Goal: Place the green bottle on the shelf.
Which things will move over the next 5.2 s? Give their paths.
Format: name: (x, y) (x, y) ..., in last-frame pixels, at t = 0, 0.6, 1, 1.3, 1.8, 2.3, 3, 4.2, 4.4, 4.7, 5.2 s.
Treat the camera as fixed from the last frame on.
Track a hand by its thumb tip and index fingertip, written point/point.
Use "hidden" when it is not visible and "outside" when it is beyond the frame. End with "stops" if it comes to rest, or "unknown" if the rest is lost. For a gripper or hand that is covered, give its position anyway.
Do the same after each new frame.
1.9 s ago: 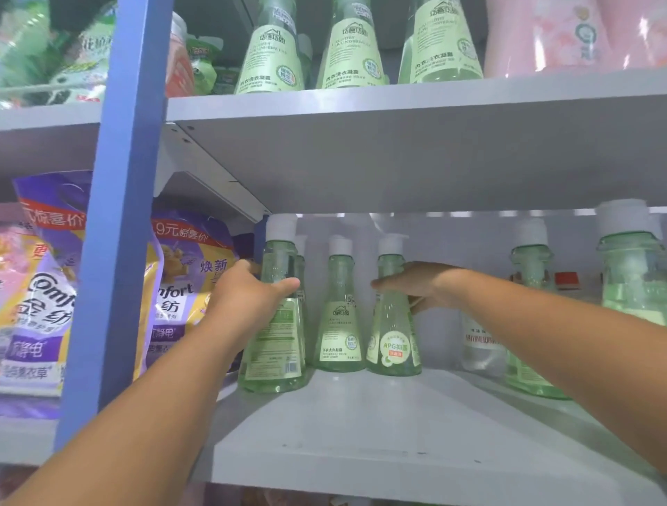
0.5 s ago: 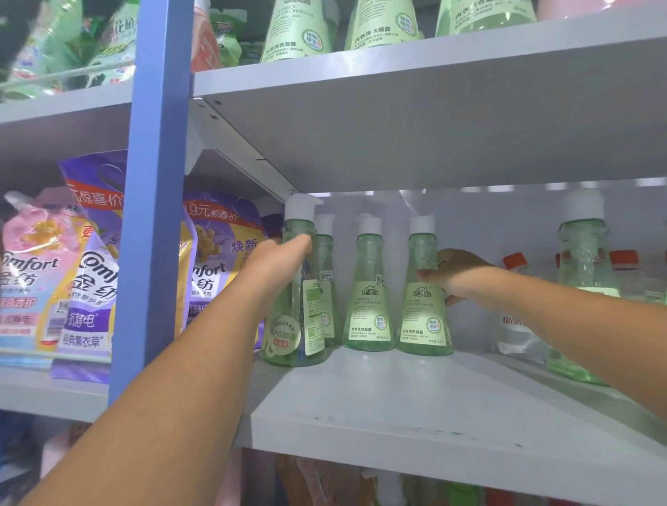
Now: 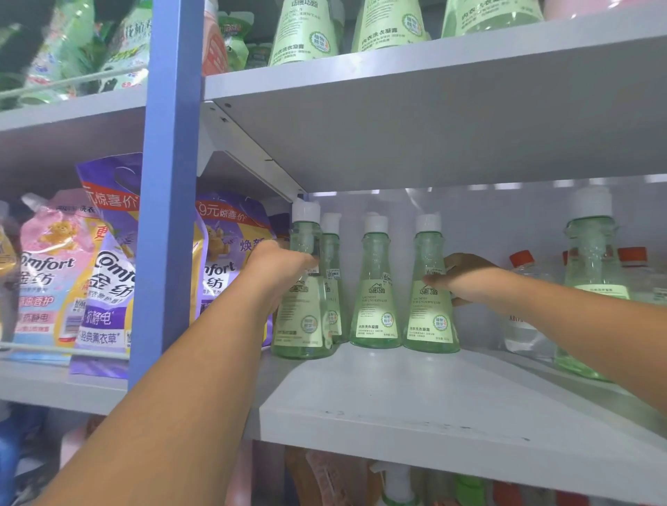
green conical pump bottle: (303, 297) (301, 297) (317, 288) (317, 288) (317, 288) (317, 288) (317, 288) (309, 300) (307, 300) (337, 291) hidden
green conical pump bottle: (430, 298) (430, 299) (446, 291) stops
green conical pump bottle: (594, 292) (594, 292) (594, 292) (611, 308) (462, 305) (376, 301) (369, 302) (373, 292) stops
green conical pump bottle: outside outside outside outside (627, 315) (451, 303) (437, 304) (437, 303) (436, 303) (458, 301) (458, 301)
left hand: (318, 256)/(308, 255) (318, 254)/(301, 247) (443, 215)/(423, 212) (649, 256)/(607, 271) (511, 260)/(461, 262) (394, 254)/(359, 247) (399, 245)/(350, 228) (326, 267)/(296, 265) (319, 247)/(292, 248) (579, 195)/(546, 196) outside
right hand: (419, 278)/(432, 275) (420, 287)/(432, 288) (594, 200)/(587, 207) outside (582, 272)/(599, 272) (442, 269)/(444, 271) (416, 268)/(421, 276) (426, 279)/(430, 280) (424, 277)/(439, 276) outside outside

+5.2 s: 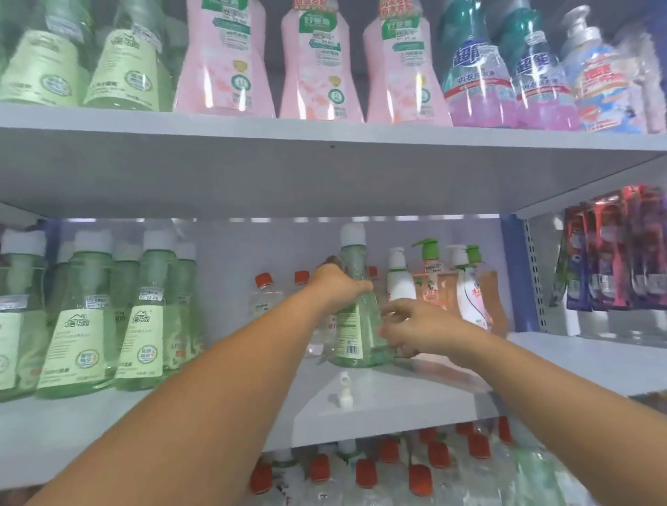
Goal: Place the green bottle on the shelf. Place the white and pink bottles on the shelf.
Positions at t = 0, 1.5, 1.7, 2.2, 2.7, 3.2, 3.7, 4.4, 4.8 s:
green conical pump bottle: (359, 313) outside outside stops
white and pink pump bottle: (400, 287) (400, 287) (397, 302) (350, 317) (359, 317) (269, 348) outside outside outside
white and pink pump bottle: (470, 297) (470, 297) (470, 297) (477, 310) (475, 305) (536, 397) outside outside outside
left hand: (375, 281)/(354, 281) (19, 302)/outside (171, 286)/(153, 256) (358, 316)/(335, 305) (364, 327)/(347, 306) (283, 345)/(269, 308) outside outside outside
right hand: (378, 329)/(378, 312) (383, 302)/(401, 292) (377, 313)/(405, 321) (460, 268)/(457, 278) (459, 308)/(466, 300) (515, 423)/(474, 359) outside outside outside

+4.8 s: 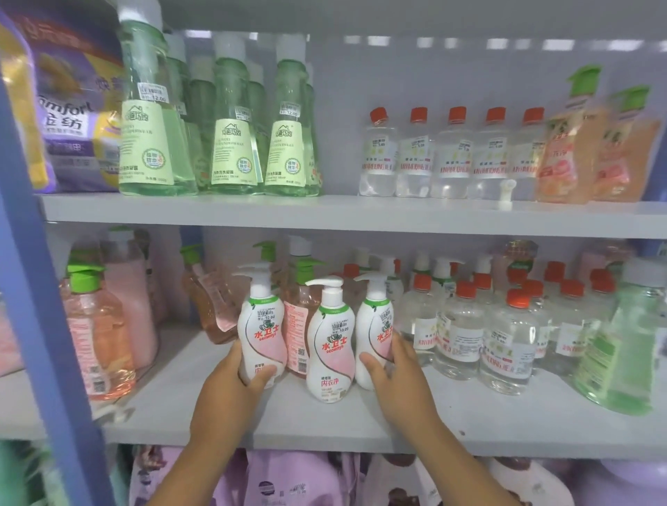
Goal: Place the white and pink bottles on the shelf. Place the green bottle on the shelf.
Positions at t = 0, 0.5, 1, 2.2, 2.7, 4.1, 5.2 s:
green conical pump bottle: (623, 349) (623, 349) (608, 349) (437, 364) (439, 365) (434, 384) (301, 135)
green conical pump bottle: (300, 252) (300, 252) (300, 252) (300, 252) (300, 252) (273, 395) (227, 131)
white and pink pump bottle: (263, 334) (268, 331) (273, 335) (348, 326) stops
white and pink pump bottle: (374, 336) (402, 316) stops
white and pink pump bottle: hidden hidden hidden (263, 320) (212, 311) stops
left hand: (271, 363)/(254, 333) (326, 371)/(303, 348) (281, 334)/(247, 317) (271, 317)/(253, 313) (294, 265)/(291, 271) (291, 369)/(280, 334) (257, 87)/(196, 75)
right hand: (362, 353)/(386, 325) (401, 362)/(408, 342) (599, 341)/(633, 326) (423, 368)/(445, 336) (420, 366)/(436, 338) (430, 385)/(435, 358) (264, 74)/(313, 108)

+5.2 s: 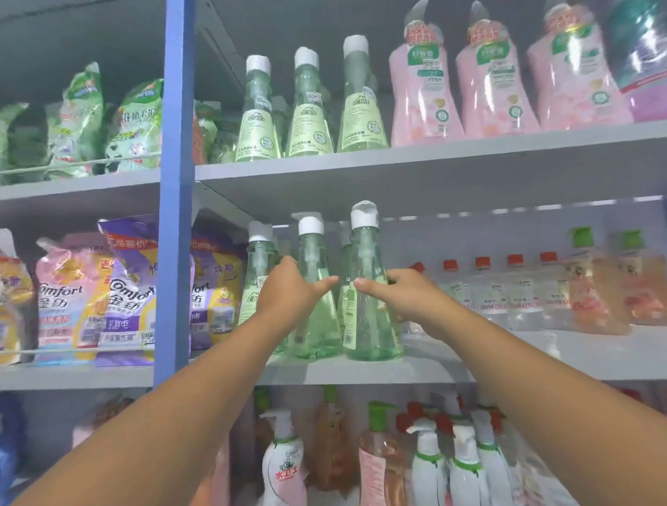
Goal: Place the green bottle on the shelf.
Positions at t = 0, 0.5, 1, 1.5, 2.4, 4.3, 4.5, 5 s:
green conical pump bottle: (369, 300) (369, 300) (369, 300) (366, 301) (360, 299) (355, 291) stops
white and pink pump bottle: (428, 475) (428, 475) (428, 475) (428, 475) (428, 475) (428, 475) (428, 475) (427, 501)
white and pink pump bottle: (468, 482) (468, 482) (468, 482) (468, 482) (468, 482) (468, 482) (468, 482) outside
left hand: (339, 275)/(294, 267) (321, 259)/(303, 258) (314, 249)/(306, 251) (321, 254)/(305, 255) (318, 255)/(299, 248) (295, 328)/(275, 307) (381, 444)/(384, 422) outside/(427, 484)
right hand: (351, 274)/(376, 281) (348, 276)/(375, 262) (346, 263)/(368, 258) (345, 259)/(358, 251) (348, 265)/(347, 262) (402, 354)/(402, 311) (517, 431)/(504, 417) outside/(467, 489)

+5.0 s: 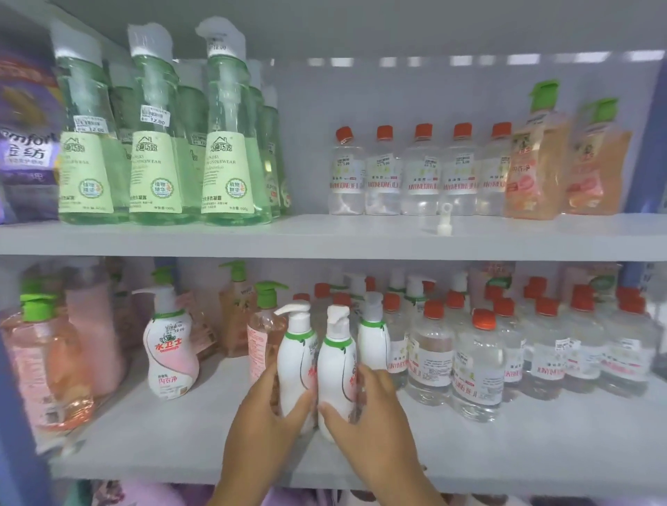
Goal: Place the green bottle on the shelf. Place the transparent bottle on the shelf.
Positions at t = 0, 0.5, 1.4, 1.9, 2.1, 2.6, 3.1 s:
white and pink pump bottle: (297, 370) (214, 356) hidden hidden (251, 359) stops
white and pink pump bottle: (338, 376) (278, 365) (291, 355) (299, 349) stops
clear bottle with red cap: (544, 355) (544, 355) (544, 355) (602, 373) (616, 411) (356, 388) (397, 354)
clear bottle with red cap: (627, 349) (627, 349) (627, 349) (658, 376) (661, 399) (455, 388) (410, 374)
left hand: (316, 391)/(301, 356) (231, 380)/(214, 345) (611, 334)/(567, 315) (645, 367)/(580, 331) (658, 406)/(571, 346) (372, 376)/(319, 346) (459, 383)/(437, 356)
right hand: (319, 405)/(344, 360) (269, 388)/(299, 349) (647, 338)/(664, 325) (655, 384)/(651, 342) (659, 415)/(657, 370) (452, 402)/(462, 338) (456, 389)/(458, 354)

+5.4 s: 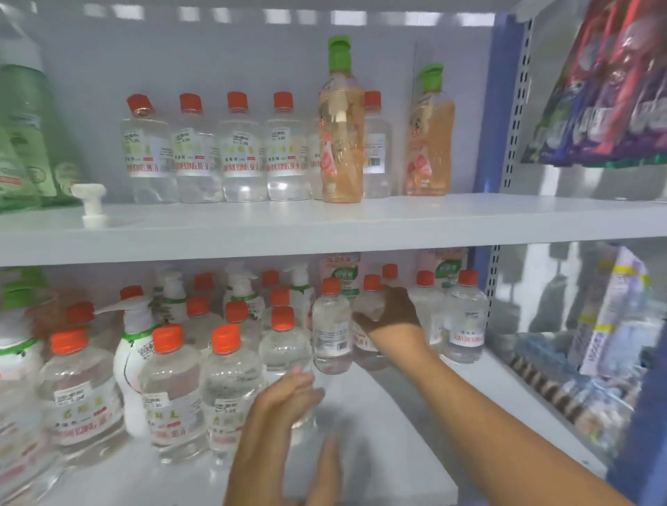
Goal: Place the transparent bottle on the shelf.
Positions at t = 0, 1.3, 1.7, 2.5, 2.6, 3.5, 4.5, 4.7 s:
clear bottle with red cap: (331, 328) (100, 452) (104, 426) (104, 426) (104, 426) (104, 426) hidden hidden
clear bottle with red cap: (370, 323) (329, 351) (329, 342) (329, 342) (329, 342) (329, 342) hidden hidden
clear bottle with red cap: (426, 308) (426, 308) (426, 308) (423, 353) (401, 395) (168, 435) hidden hidden
clear bottle with red cap: (465, 317) (465, 317) (465, 317) (459, 337) (447, 351) (299, 400) hidden hidden
left hand: (373, 470)/(346, 406) (127, 430)/(48, 371) (262, 406)/(251, 389) (437, 364)/(407, 312) (425, 424)/(390, 354) (203, 460)/(123, 397) (376, 265)/(336, 251) (371, 270)/(327, 251)
right hand: (351, 312)/(380, 288) (313, 342)/(324, 313) (407, 314)/(417, 297) (448, 353)/(467, 316) (438, 368)/(457, 320) (279, 446)/(316, 351) (414, 292)/(466, 273) (419, 291)/(466, 272)

